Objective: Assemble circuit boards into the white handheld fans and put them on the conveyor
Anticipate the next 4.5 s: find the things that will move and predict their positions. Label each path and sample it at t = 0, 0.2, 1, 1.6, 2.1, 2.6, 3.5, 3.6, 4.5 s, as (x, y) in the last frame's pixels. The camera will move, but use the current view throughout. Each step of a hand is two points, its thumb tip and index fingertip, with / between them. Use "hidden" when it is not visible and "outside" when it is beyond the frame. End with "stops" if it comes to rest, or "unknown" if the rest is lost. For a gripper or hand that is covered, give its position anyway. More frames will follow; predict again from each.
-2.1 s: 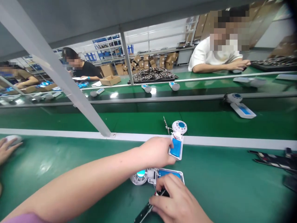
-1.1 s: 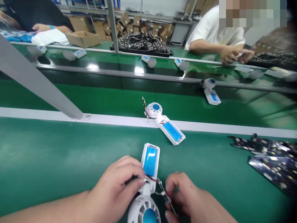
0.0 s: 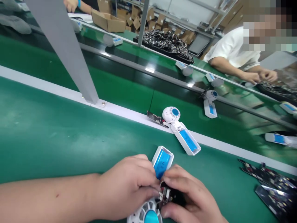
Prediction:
white handheld fan with wired circuit board: hidden hidden (134, 177) (130, 177) (144, 167) hidden (178, 27) stops
white handheld fan with wired circuit board: (180, 129) (180, 129) (180, 129) (180, 129) (180, 129) (180, 129) (253, 161) (250, 165) (250, 165)
white handheld fan with wired circuit board: (210, 103) (210, 103) (210, 103) (210, 103) (210, 103) (210, 103) (189, 72) (214, 101) (231, 168)
left hand: (158, 192)/(155, 204) (157, 192)/(155, 203) (157, 194)/(152, 203) (159, 192)/(151, 206) (160, 202)/(158, 206) (151, 166)/(141, 168) (167, 98)/(161, 93) (178, 118)/(169, 112) (197, 147)/(199, 138)
right hand: (163, 210)/(165, 182) (162, 210)/(163, 183) (165, 209)/(164, 186) (163, 207)/(157, 187) unknown

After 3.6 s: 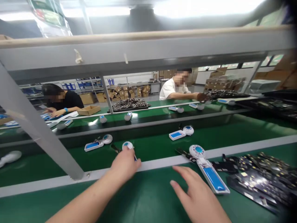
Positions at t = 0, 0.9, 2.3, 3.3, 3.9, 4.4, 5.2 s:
white handheld fan with wired circuit board: (128, 152) (161, 180) (153, 196) (160, 209) (154, 215) (152, 217) (148, 219)
left hand: (140, 158)/(135, 157) (158, 174)/(161, 165) (144, 212)/(145, 194) (152, 221)/(164, 217) outside outside outside
right hand: (176, 178)/(175, 167) (162, 202)/(166, 198) (167, 222)/(164, 200) (177, 222)/(165, 209) outside/(159, 206) outside/(158, 210) outside/(149, 218)

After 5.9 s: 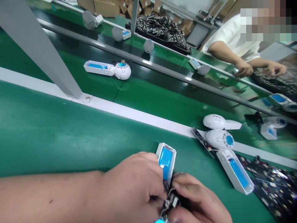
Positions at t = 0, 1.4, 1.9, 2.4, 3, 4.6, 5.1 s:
white handheld fan with wired circuit board: (163, 185) (162, 186) (161, 188) (159, 189) (160, 190) (180, 178) hidden
white handheld fan with wired circuit board: (221, 123) (221, 123) (221, 123) (221, 123) (221, 123) (221, 123) (109, 71)
left hand: (162, 197)/(149, 204) (160, 197)/(165, 214) (160, 199)/(163, 213) (159, 201)/(159, 217) (161, 203)/(165, 214) (163, 198)/(157, 188) (133, 78)/(131, 72)

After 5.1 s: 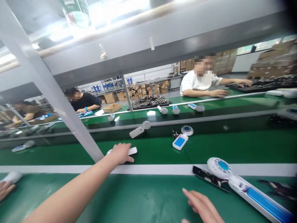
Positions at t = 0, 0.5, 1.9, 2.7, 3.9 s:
white handheld fan with wired circuit board: (123, 152) (152, 166) (169, 203) (179, 222) outside
white handheld fan with wired circuit board: (183, 138) (183, 138) (183, 138) (147, 139) (134, 191)
left hand: (136, 145)/(135, 142) (141, 170)/(137, 156) (160, 184)/(156, 181) (144, 149)/(139, 142) outside

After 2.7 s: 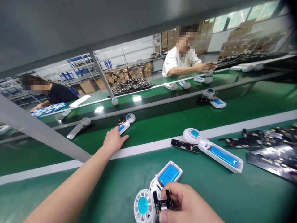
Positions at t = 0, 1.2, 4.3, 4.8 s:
white handheld fan with wired circuit board: (156, 190) (158, 195) (101, 149) (101, 136)
white handheld fan with wired circuit board: (126, 124) (127, 171) stops
left hand: (125, 135)/(120, 129) (148, 196)/(160, 198) (104, 130)/(105, 133) (139, 115)/(138, 110)
right hand: (161, 221)/(159, 208) outside/(166, 201) unknown

